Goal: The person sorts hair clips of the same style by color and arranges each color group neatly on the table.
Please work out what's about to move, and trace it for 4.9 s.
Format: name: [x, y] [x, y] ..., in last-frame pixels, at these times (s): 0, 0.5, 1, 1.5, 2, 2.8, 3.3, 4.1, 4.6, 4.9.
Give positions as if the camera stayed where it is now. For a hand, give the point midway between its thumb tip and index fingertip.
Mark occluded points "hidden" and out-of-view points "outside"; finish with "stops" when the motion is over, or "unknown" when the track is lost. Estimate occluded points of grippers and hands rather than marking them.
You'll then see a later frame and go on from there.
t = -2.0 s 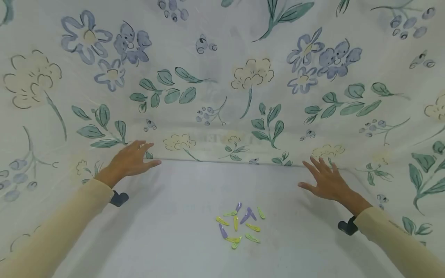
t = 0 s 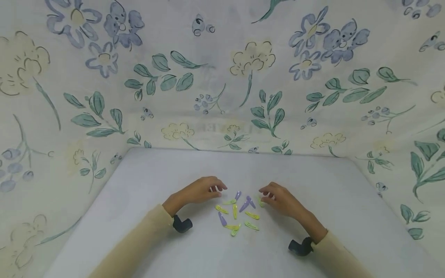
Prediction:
yellow hair clip: [222, 209] [222, 209] [218, 209] [219, 206] [218, 205] [217, 202] [216, 201] [207, 195] [186, 183] [180, 178]
left hand: [219, 194] [218, 203] [215, 204] [215, 202] [215, 207] [214, 201] [213, 201] [204, 197] [183, 185] [176, 181]
right hand: [257, 196] [247, 215] [249, 216] [250, 213] [245, 215] [245, 210] [241, 216] stops

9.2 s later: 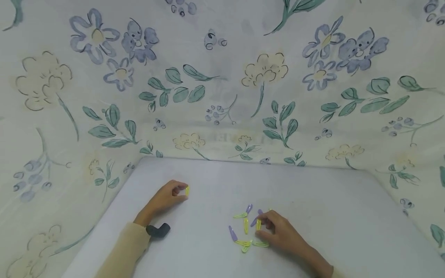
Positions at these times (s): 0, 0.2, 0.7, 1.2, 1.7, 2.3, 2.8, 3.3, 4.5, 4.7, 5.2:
yellow hair clip: [259, 225] [259, 225] [259, 225] [259, 222] [258, 223] [258, 221] [252, 209] [232, 190] [195, 187] stops
right hand: [252, 228] [252, 226] [253, 226] [253, 224] [252, 225] [253, 223] [247, 210] [226, 193] [187, 189] stops

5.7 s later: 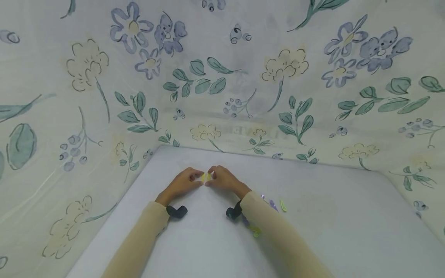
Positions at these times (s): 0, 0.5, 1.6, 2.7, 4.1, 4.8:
yellow hair clip: hidden hidden [258, 214] [258, 213] [258, 192] [242, 178]
right hand: [203, 178] [216, 175] [256, 213] [252, 215] [253, 194] [237, 180]

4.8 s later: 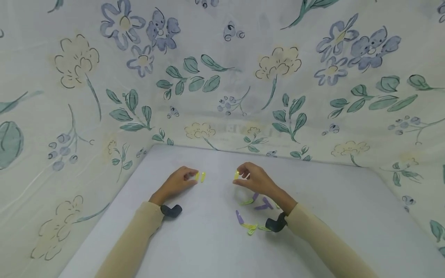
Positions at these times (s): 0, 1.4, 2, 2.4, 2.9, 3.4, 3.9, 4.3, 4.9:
yellow hair clip: [236, 176] [212, 171] [209, 176] stops
right hand: [231, 177] [206, 173] [203, 177] [202, 178] [202, 179] [202, 179] [207, 176] [219, 181] [245, 221]

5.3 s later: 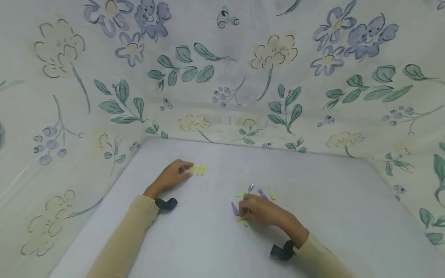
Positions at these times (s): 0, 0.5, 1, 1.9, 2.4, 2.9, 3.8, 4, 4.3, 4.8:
yellow hair clip: [241, 219] [241, 220] [240, 220] [236, 222] [238, 218] [237, 222] [240, 202] [242, 194] [240, 182] [232, 172]
right hand: [238, 218] [239, 210] [233, 220] [234, 213] [231, 221] [231, 223] [234, 205] [236, 198] [235, 185] [226, 174]

